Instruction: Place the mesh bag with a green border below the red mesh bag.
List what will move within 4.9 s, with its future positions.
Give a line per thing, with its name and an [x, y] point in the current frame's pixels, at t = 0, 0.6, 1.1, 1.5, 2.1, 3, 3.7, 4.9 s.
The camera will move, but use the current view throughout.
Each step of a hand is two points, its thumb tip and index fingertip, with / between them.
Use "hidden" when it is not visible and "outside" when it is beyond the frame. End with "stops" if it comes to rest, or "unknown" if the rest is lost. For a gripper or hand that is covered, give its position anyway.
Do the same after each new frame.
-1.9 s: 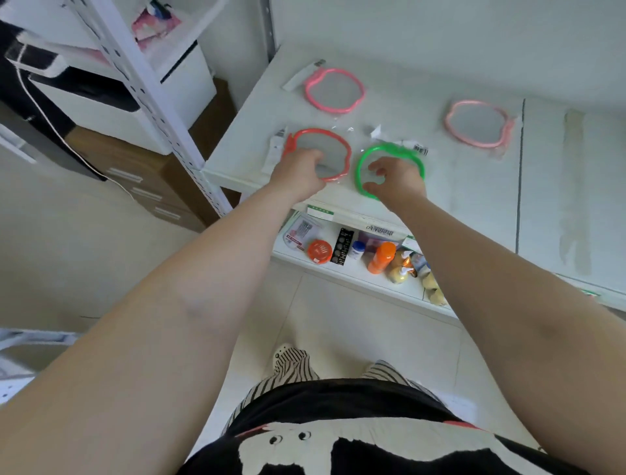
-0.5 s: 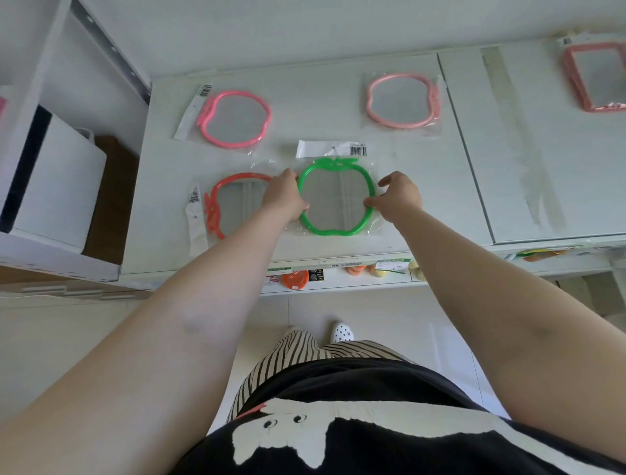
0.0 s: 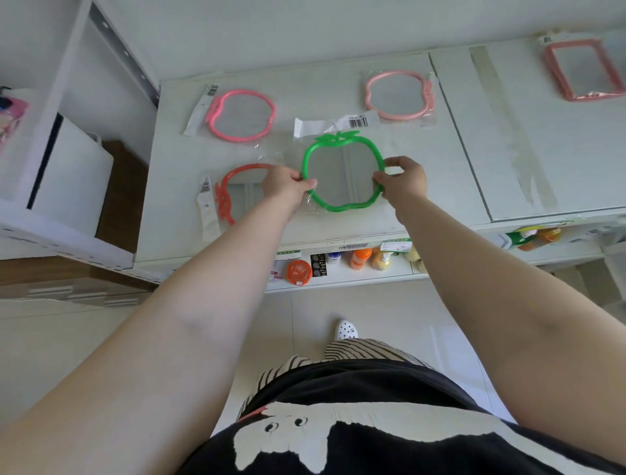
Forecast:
green apple-shaped mirror in plastic bag: [343, 173] [395, 232] [598, 305] outside outside outside outside outside
left hand: [315, 183]/[307, 186] [353, 236]/[355, 224] [551, 298]/[542, 285] outside outside outside outside outside
right hand: [376, 175]/[382, 165] [434, 248]/[447, 235] outside outside outside outside outside outside

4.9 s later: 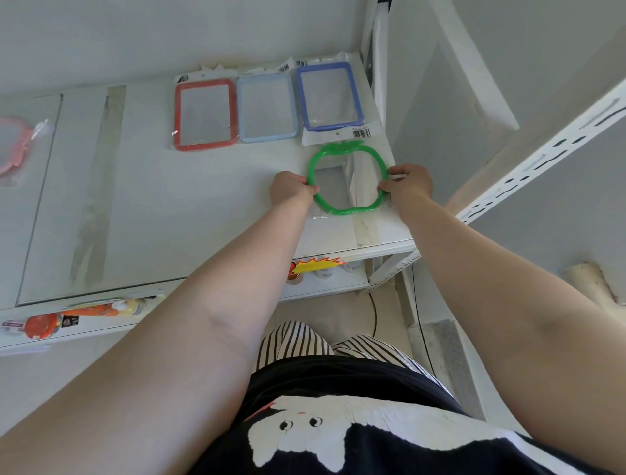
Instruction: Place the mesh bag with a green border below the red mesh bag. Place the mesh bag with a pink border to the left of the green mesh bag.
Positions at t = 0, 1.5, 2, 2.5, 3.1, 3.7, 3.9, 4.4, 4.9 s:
left hand: [317, 186]/[305, 182] [318, 198]/[307, 183] [273, 200]/[258, 179] [68, 314]/[63, 278] outside outside outside outside outside
right hand: [378, 184]/[388, 171] [380, 192]/[388, 175] [347, 183]/[352, 163] [133, 268]/[132, 239] outside outside outside outside outside/[5, 149]

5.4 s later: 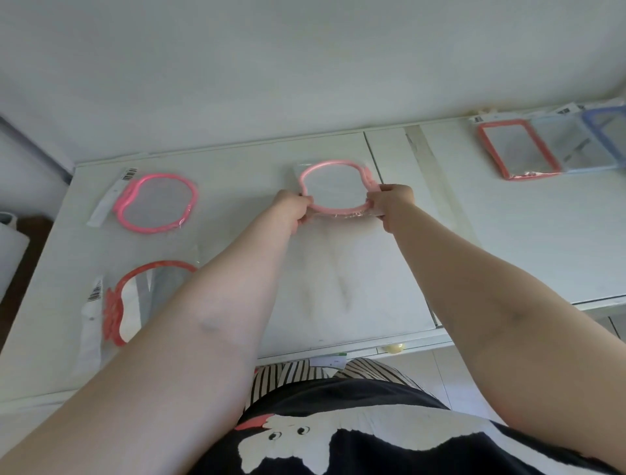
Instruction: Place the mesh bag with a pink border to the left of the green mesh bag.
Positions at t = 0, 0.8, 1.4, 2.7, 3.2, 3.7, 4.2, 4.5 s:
light pink apple-shaped mirror in plastic bag: [336, 188] [335, 260] [510, 322] outside outside [625, 214] [609, 217] [613, 215]
left hand: [311, 202]/[312, 200] [280, 270]/[276, 279] [488, 343]/[488, 356] outside outside [618, 190]/[596, 183] [598, 192]/[569, 181] [602, 206]/[559, 192]
right hand: [367, 202]/[368, 191] [373, 282]/[376, 285] [596, 374]/[589, 359] outside outside outside outside outside

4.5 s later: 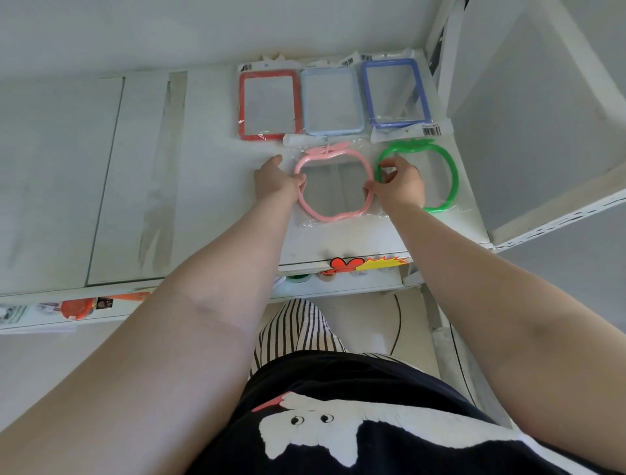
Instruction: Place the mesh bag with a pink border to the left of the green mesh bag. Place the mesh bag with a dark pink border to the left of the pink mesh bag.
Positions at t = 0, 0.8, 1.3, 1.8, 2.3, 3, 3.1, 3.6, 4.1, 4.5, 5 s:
left hand: [303, 173]/[278, 155] [307, 190]/[287, 164] [302, 187]/[282, 162] [242, 232]/[232, 197] [21, 357]/[29, 314] outside outside outside outside outside outside
right hand: [364, 183]/[378, 164] [367, 184]/[383, 170] [368, 180]/[386, 162] [292, 217]/[298, 186] [86, 327]/[79, 294] outside outside outside outside outside outside

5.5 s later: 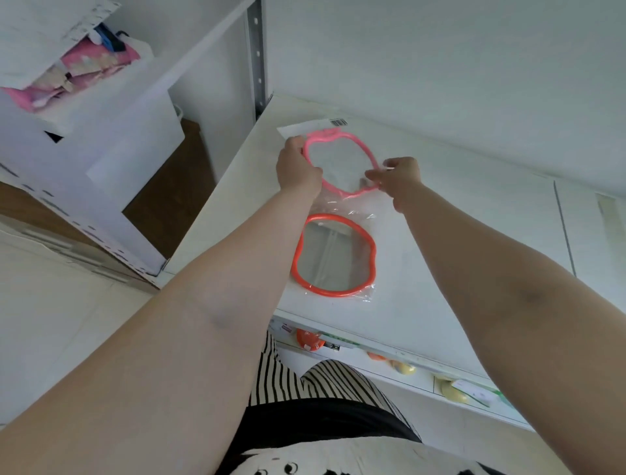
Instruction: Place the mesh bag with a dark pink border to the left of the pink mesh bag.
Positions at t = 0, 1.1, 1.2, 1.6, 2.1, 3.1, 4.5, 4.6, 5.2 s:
dark pink apple-shaped mirror in plastic bag: [340, 163] [432, 346] [468, 375] outside outside outside outside stops
left hand: [315, 170]/[303, 143] [383, 332]/[384, 308] [419, 355]/[419, 329] [603, 460]/[600, 433] outside outside outside stops
right hand: [364, 175]/[381, 166] [479, 402]/[481, 400] [518, 440]/[521, 433] outside outside outside outside outside outside

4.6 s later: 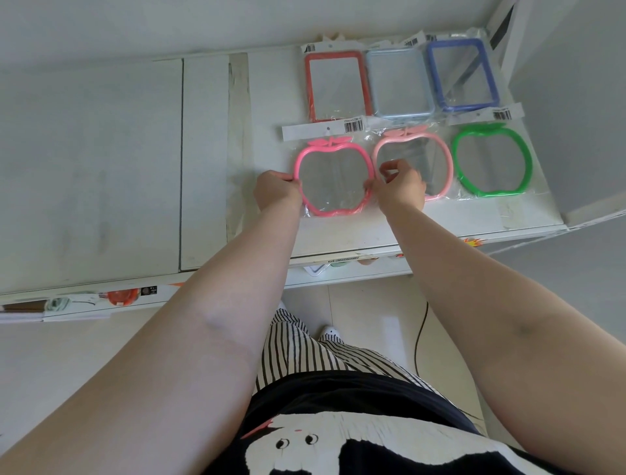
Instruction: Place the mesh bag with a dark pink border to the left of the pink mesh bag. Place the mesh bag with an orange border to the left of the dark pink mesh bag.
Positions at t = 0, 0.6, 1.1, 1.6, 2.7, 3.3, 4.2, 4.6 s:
left hand: [298, 183]/[297, 177] [292, 182]/[293, 179] [225, 196]/[216, 183] [19, 325]/[16, 295] outside outside outside outside
right hand: [363, 182]/[379, 168] [367, 178]/[382, 167] [287, 185]/[293, 172] [97, 283]/[93, 258] outside outside outside outside

